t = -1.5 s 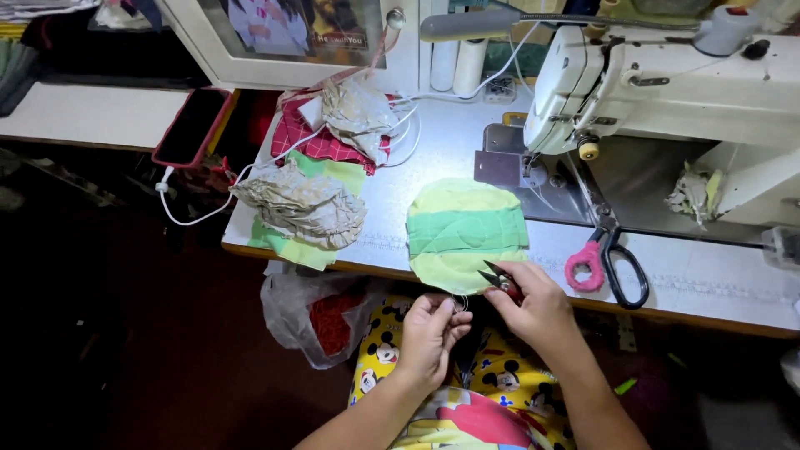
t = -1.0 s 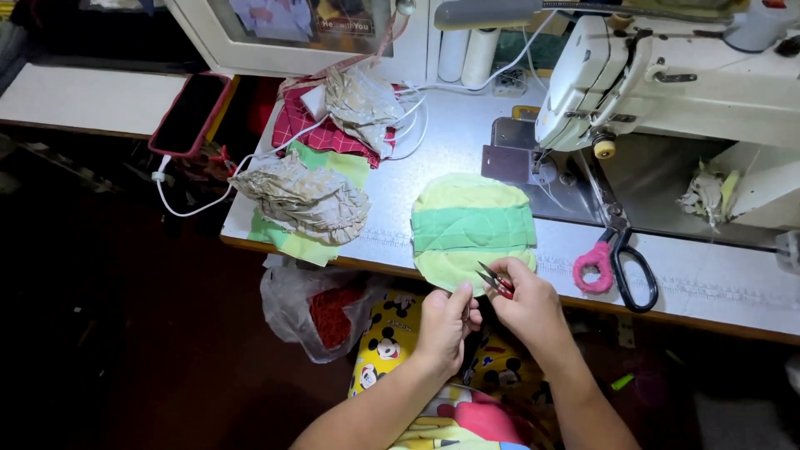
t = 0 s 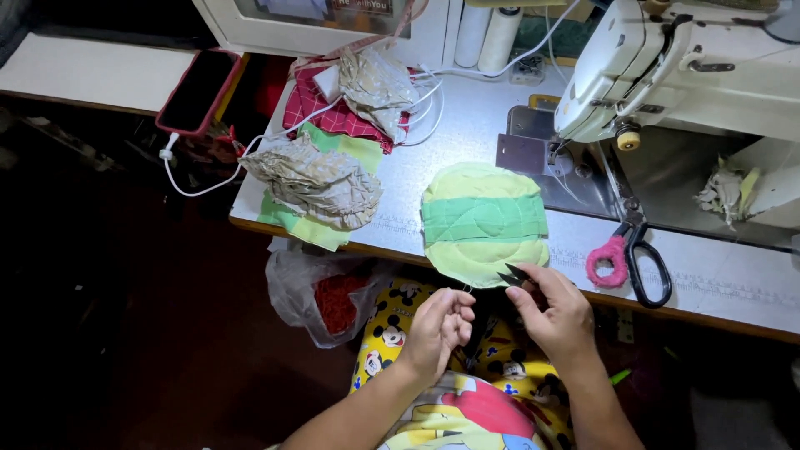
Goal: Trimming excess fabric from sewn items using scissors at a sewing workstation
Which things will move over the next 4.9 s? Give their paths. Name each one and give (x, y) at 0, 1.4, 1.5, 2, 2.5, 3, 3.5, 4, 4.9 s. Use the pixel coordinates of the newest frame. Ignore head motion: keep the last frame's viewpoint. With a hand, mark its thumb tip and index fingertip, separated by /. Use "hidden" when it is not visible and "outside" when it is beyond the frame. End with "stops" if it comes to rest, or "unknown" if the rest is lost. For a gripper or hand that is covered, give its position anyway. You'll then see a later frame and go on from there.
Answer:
round quilted green and beige fabric pad: (484, 224) (484, 224) (484, 224) (484, 224) (484, 224) (484, 224) (482, 231) (480, 231) (478, 241)
small red thread snips: (520, 280) (483, 290) (483, 290) (495, 288) (492, 287) (495, 302) (493, 295) (479, 296) (484, 312)
left hand: (450, 291)/(470, 301) (464, 311)/(465, 325) (465, 312)/(466, 326) (463, 308)/(469, 321) (464, 291)/(465, 301) (479, 283)/(488, 301) (472, 305)/(474, 309) (473, 310)/(476, 313) (466, 311)/(480, 318)
right hand: (513, 290)/(519, 268) (483, 295)/(487, 277) (482, 294)/(487, 276) (497, 290)/(500, 280) (500, 288)/(501, 274) (501, 308)/(504, 289) (497, 297)/(501, 282) (484, 295)/(486, 283) (491, 308)/(491, 301)

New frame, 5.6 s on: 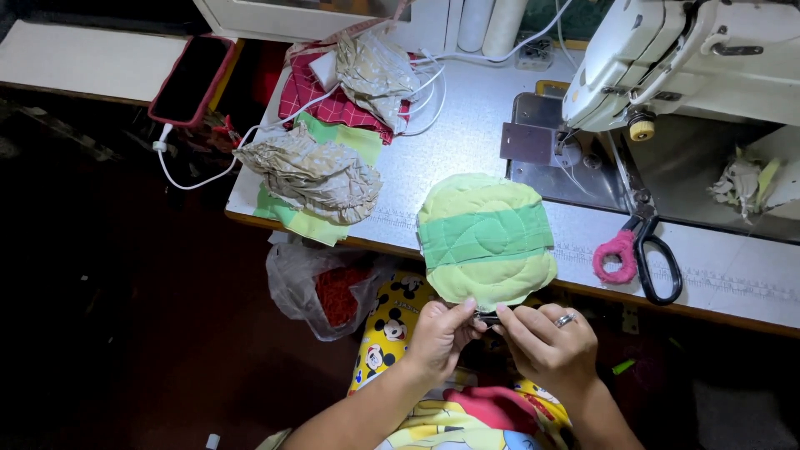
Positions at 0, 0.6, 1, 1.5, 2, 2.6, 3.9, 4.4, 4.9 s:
round quilted green and beige fabric pad: (486, 240) (486, 241) (485, 239) (485, 239) (486, 239) (487, 221) (487, 221) (499, 221) (487, 228)
small red thread snips: (489, 319) (497, 312) (487, 307) (496, 313) (500, 294) (547, 323) hidden (530, 330) (563, 244)
left hand: (476, 300)/(481, 313) (486, 319)/(485, 319) (483, 318)/(482, 317) (480, 320)/(481, 321) (480, 319)/(484, 317) (492, 307)/(495, 305) (759, 187)/(749, 178) (538, 302)/(550, 221) (452, 243)/(467, 223)
right hand: (499, 322)/(497, 311) (503, 315)/(507, 300) (493, 309)/(494, 297) (502, 310)/(507, 298) (516, 301)/(499, 281) (532, 304)/(533, 319) unknown

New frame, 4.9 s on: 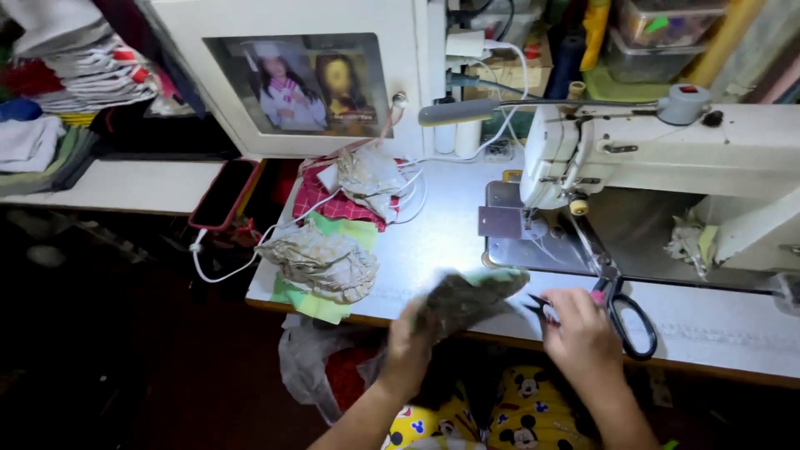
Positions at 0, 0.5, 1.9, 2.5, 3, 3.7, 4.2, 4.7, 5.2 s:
round quilted green and beige fabric pad: (469, 300) (443, 311) (422, 328) (419, 347) (168, 239) (148, 181) (161, 183) stops
small red thread snips: (541, 310) (536, 274) (536, 274) (536, 274) (536, 274) (536, 274) (536, 274) (525, 272) (564, 270)
large scissors with pink and black handles: (610, 290) (610, 290) (610, 290) (610, 290) (610, 290) (610, 290) (610, 290) (610, 290) (620, 277)
crumpled beige dotted fabric: (320, 261) (320, 261) (320, 261) (320, 261) (320, 261) (320, 261) (320, 261) (333, 253) (442, 209)
left hand: (434, 313)/(447, 296) (363, 315)/(412, 290) (420, 353)/(417, 334) (376, 343)/(377, 322) (157, 271)/(133, 257) (147, 204)/(150, 205) (248, 227)/(242, 202) (293, 250)/(316, 223) (413, 205)/(421, 188)
right hand: (553, 322)/(546, 298) (497, 284)/(499, 261) (408, 315)/(417, 276) (446, 323)/(439, 300) (410, 296)/(406, 282) (390, 312)/(388, 297) (380, 305)/(380, 290) (530, 293)/(527, 273) (575, 281)/(578, 279)

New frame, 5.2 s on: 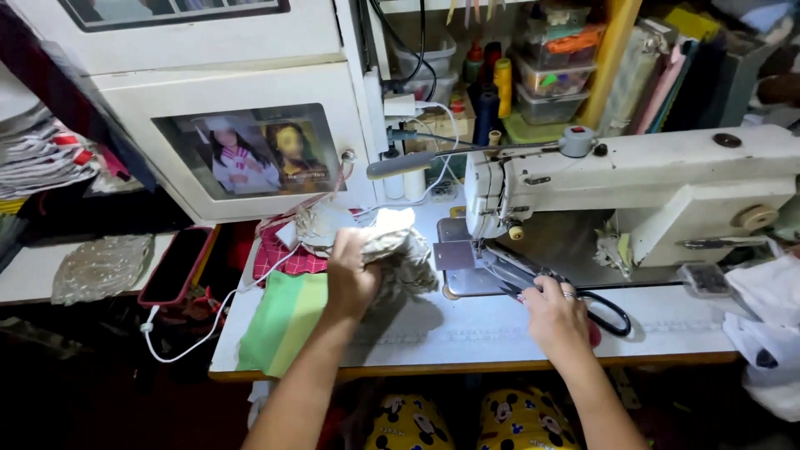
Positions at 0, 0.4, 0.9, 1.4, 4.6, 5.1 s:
round quilted green and beige fabric pad: (102, 267) (102, 267) (102, 267) (102, 267) (102, 267) (74, 269)
small red thread snips: (516, 292) (527, 291) (542, 289) stops
large scissors with pink and black handles: (562, 291) (579, 296) stops
crumpled beige dotted fabric: (398, 254) (411, 249) (403, 239) (398, 246) (374, 242) (374, 242)
left hand: (370, 254)/(375, 237) (435, 262)/(435, 236) (430, 244)/(422, 228) (441, 251)/(432, 230) outside/(8, 329) (55, 283)/(50, 285)
right hand: (527, 302)/(529, 299) (542, 291)/(547, 277) (479, 264)/(483, 255) (481, 257)/(487, 256) unknown

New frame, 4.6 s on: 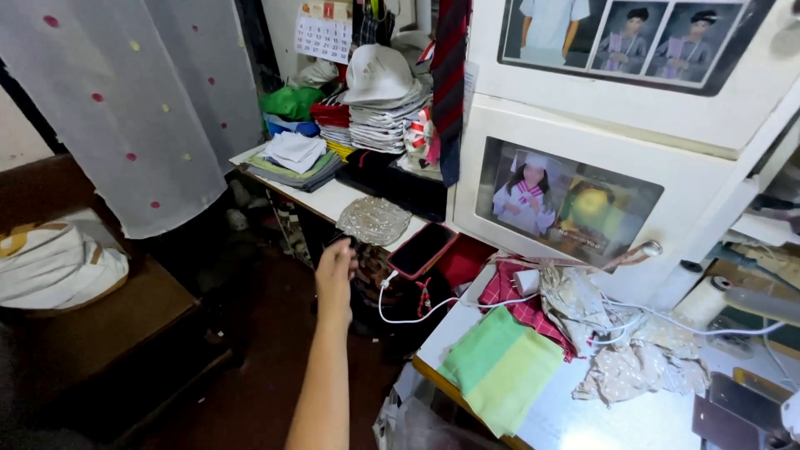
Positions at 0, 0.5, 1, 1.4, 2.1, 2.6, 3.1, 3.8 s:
round quilted green and beige fabric pad: (374, 220) (365, 214) (425, 285) (632, 397) (659, 425) (661, 435) outside outside
left hand: (348, 251)/(351, 245) (361, 221)/(355, 219) (399, 292)/(379, 282) (582, 374)/(588, 342) (628, 393)/(631, 386) (636, 396)/(637, 388) (606, 388)/(685, 434) (637, 411)/outside

